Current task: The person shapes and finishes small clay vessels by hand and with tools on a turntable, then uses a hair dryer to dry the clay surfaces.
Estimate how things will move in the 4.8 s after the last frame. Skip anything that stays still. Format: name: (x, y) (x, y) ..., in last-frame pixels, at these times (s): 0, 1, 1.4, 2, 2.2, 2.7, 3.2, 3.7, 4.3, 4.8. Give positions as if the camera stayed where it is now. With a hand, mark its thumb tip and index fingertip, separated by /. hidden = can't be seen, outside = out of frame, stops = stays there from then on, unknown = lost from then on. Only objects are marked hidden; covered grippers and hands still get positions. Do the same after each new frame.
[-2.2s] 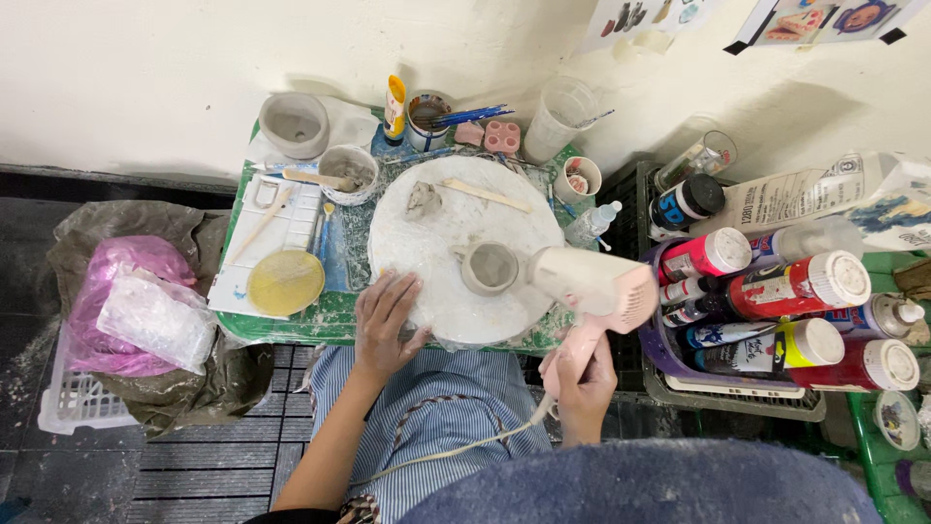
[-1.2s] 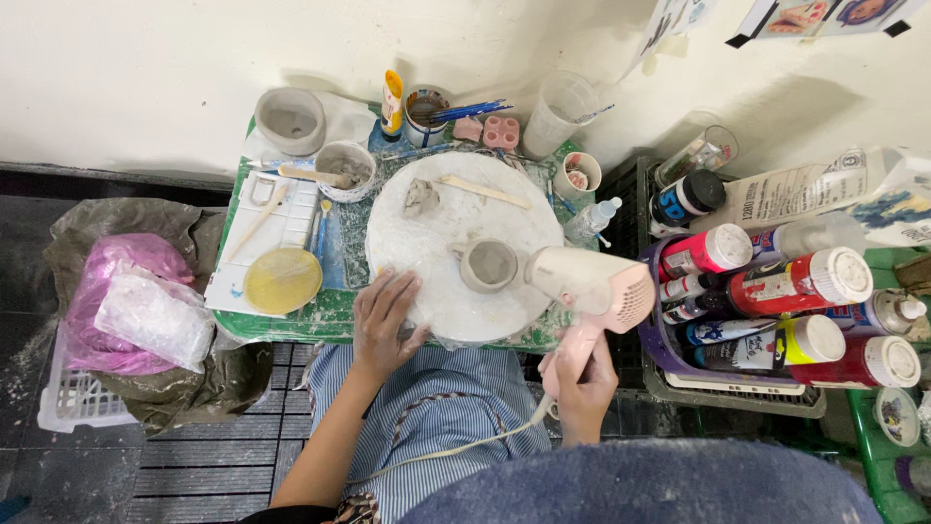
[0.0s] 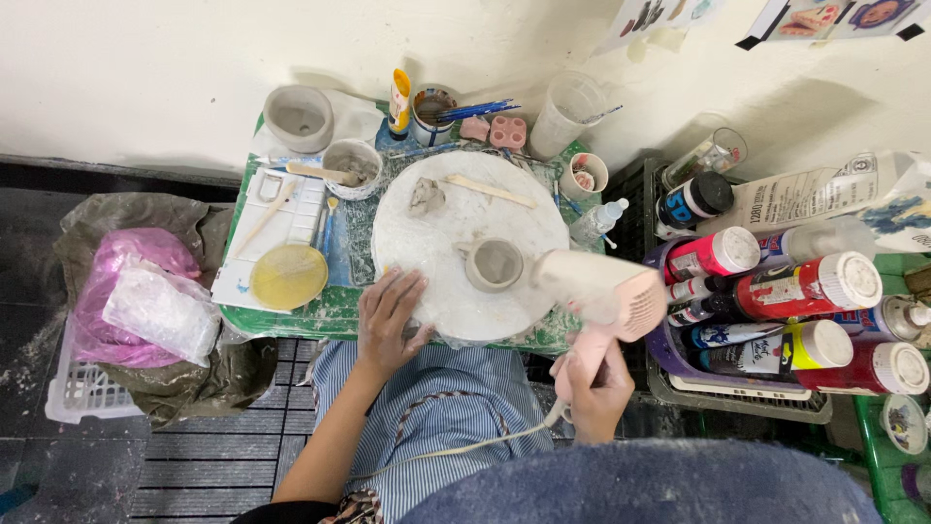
pink and white hair dryer: (604, 297) (593, 298) (579, 300) (585, 298) (589, 297) (581, 299) (589, 301) (584, 300) stops
left hand: (433, 322)/(420, 281) (435, 322)/(425, 284) (437, 323)/(425, 284) (436, 323)/(426, 285) (437, 324)/(426, 286) (438, 323)/(427, 285) (442, 326)/(432, 290) (416, 301)/(407, 273) (438, 311)/(411, 264) (438, 307)/(424, 275)
right hand: (572, 354)/(577, 330) (566, 350)/(573, 324) (553, 356)/(561, 331) stops

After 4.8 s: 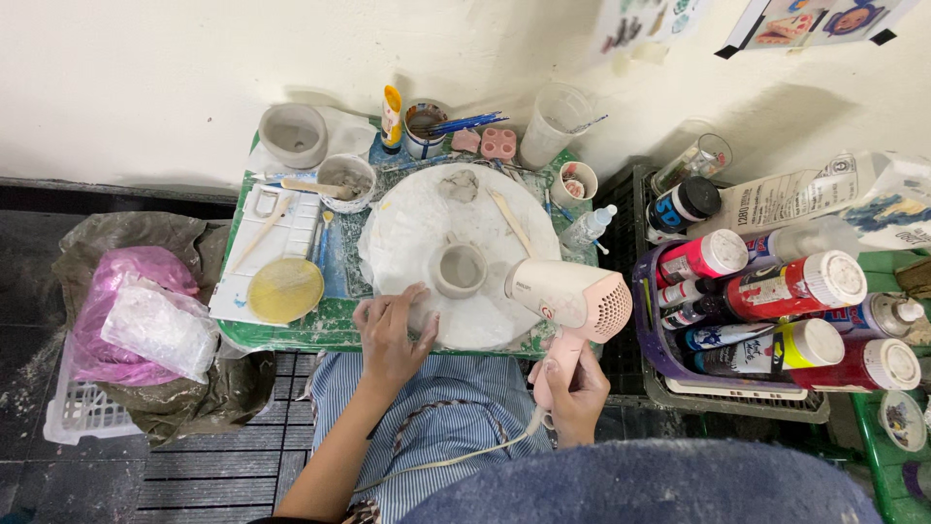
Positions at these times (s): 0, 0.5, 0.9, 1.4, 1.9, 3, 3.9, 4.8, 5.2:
pink and white hair dryer: (573, 304) (577, 302) (581, 301) (555, 300) (570, 296) (560, 307) (558, 299) stops
left hand: (433, 317)/(419, 286) (436, 314)/(424, 291) (434, 313)/(422, 294) (432, 313)/(422, 295) (432, 314)/(423, 296) (433, 316)/(429, 300) stops
right hand: (551, 361)/(559, 332) (553, 359)/(563, 330) (553, 355)/(554, 335) (540, 353)/(542, 329) (547, 350)/(550, 328) (547, 360)/(545, 338) (540, 355)/(544, 333) stops

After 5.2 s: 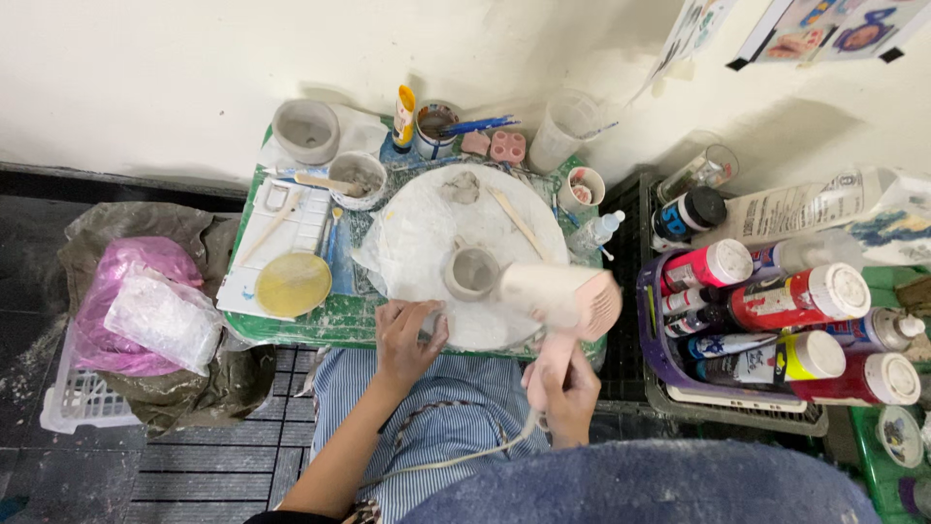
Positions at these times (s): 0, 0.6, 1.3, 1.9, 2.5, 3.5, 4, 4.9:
pink and white hair dryer: (564, 303) (575, 307) (593, 302) (592, 306) (601, 307) stops
small clay mug with handle: (471, 272) (471, 272) (471, 272) (475, 268) (486, 275) (521, 245) stops
left hand: (444, 321)/(439, 305) (440, 321)/(439, 304) (486, 307)/(452, 255) (500, 288)/(462, 226) (511, 322)/(462, 253) (454, 331)/(443, 298) (435, 318)/(416, 278) (457, 293)/(446, 251)
right hand: (547, 358)/(548, 336) (565, 360)/(563, 335) (571, 356)/(570, 335) (571, 363)/(574, 336) (574, 360)/(574, 338) (564, 365)/(576, 341) stops

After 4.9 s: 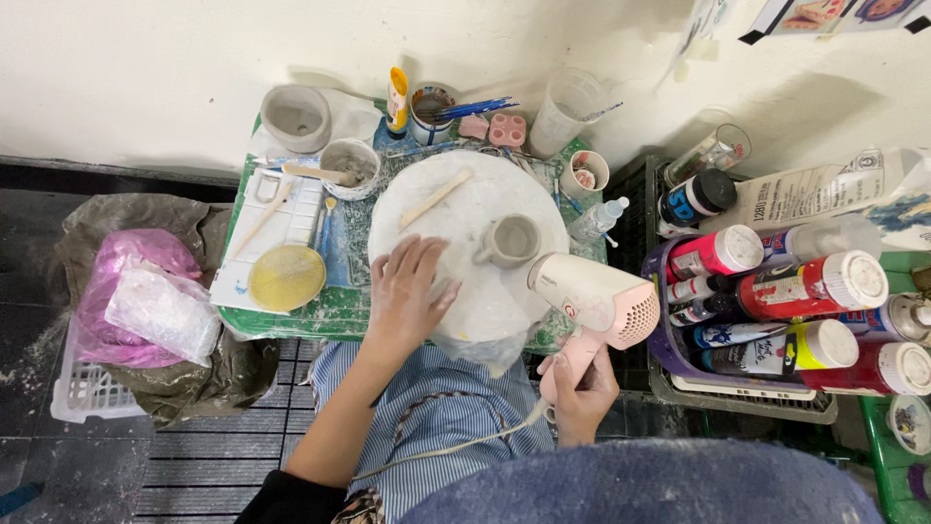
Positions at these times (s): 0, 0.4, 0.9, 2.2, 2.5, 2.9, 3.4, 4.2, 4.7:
grey clay lump: (423, 238) (423, 238) (423, 238) (423, 238) (423, 238) (423, 238) (417, 253) (410, 265) (333, 287)
left hand: (454, 284)/(441, 240) (493, 314)/(483, 278) (481, 278)/(479, 249) (481, 271)/(479, 252) (477, 266)/(477, 254) (430, 271)/(429, 251) (433, 273)/(418, 236) (436, 287)/(412, 256) (359, 302)/(319, 274)

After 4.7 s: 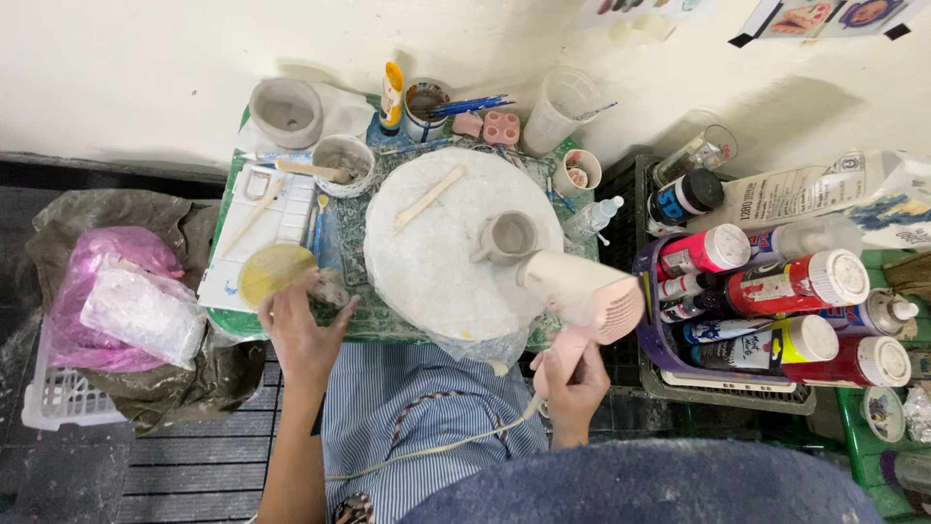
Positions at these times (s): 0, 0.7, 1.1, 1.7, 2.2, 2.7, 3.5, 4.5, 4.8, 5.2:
pink and white hair dryer: (585, 298) (596, 301) (573, 301) (590, 294) (576, 295) (574, 301) (573, 287) (530, 273) stops
flat wooden modeling tool: (431, 196) (431, 196) (431, 196) (431, 196) (431, 196) (431, 196) (361, 232) (352, 252) stops
larger round clay pot: (287, 112) (287, 112) (287, 112) (287, 112) (287, 112) (287, 112) (287, 112) (277, 118) (246, 104) (257, 110)
left hand: (353, 303)/(312, 275) (358, 299)/(313, 269) (355, 299)/(318, 273) (355, 297)/(318, 273) (354, 298)/(317, 270) (346, 297)/(306, 262) (327, 269)/(313, 245) (302, 158)/(248, 70) (281, 139)/(201, 54) (293, 137)/(214, 71)
right hand: (552, 348)/(563, 329) (552, 352)/(561, 330) (545, 351)/(553, 333) (552, 347)/(560, 327) (542, 348)/(550, 330) (545, 350)/(550, 331) (549, 345)/(553, 321) (518, 328)/(518, 308) (517, 329)/(515, 311) (511, 329)/(508, 314)

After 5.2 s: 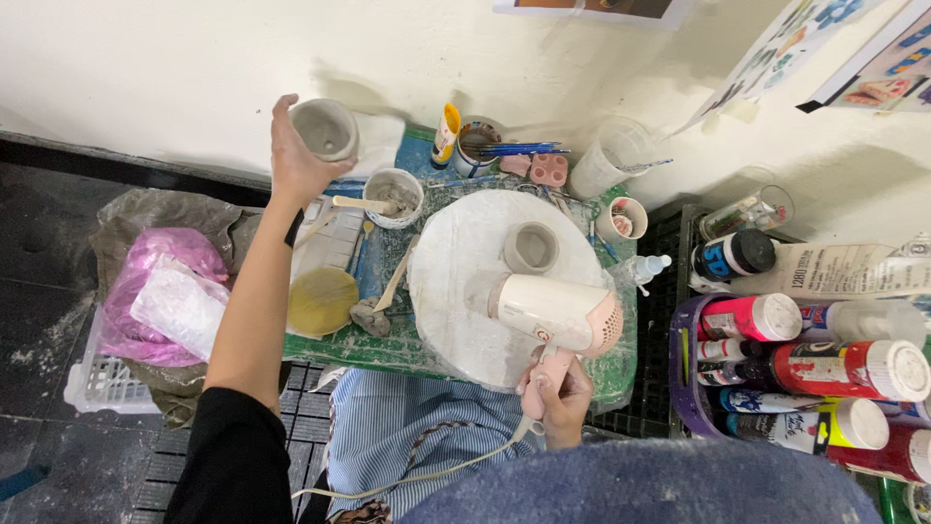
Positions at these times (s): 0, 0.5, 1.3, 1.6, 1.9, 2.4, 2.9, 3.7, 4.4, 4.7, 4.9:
pink and white hair dryer: (560, 319) (558, 323) (622, 339) (622, 362) (602, 362) (546, 343) (590, 362) (618, 375) (652, 381) (657, 380) (667, 382)
larger round clay pot: (323, 132) (315, 122) (382, 254) (450, 301) (468, 317) (463, 316) (487, 338) (512, 347) (556, 337) (569, 325) (580, 317)
left hand: (353, 160)/(292, 96) (347, 147)/(278, 88) (398, 320)/(366, 185) (453, 351)/(434, 243) (470, 370)/(449, 257) (461, 367)/(429, 280) (470, 384)/(443, 309) (484, 392)/(457, 337) (516, 366)/(526, 297) (533, 353)/(553, 301) (542, 347)/(559, 321)
right hand: (542, 375)/(540, 359) (539, 377)/(539, 357) (584, 389)/(589, 365) (589, 416)/(590, 395) (574, 423)/(577, 398) (528, 417)/(538, 389) (566, 433)/(575, 399) (591, 436)/(591, 411) (617, 439)/(623, 410) (616, 434)/(627, 407) (624, 439)/(636, 412)

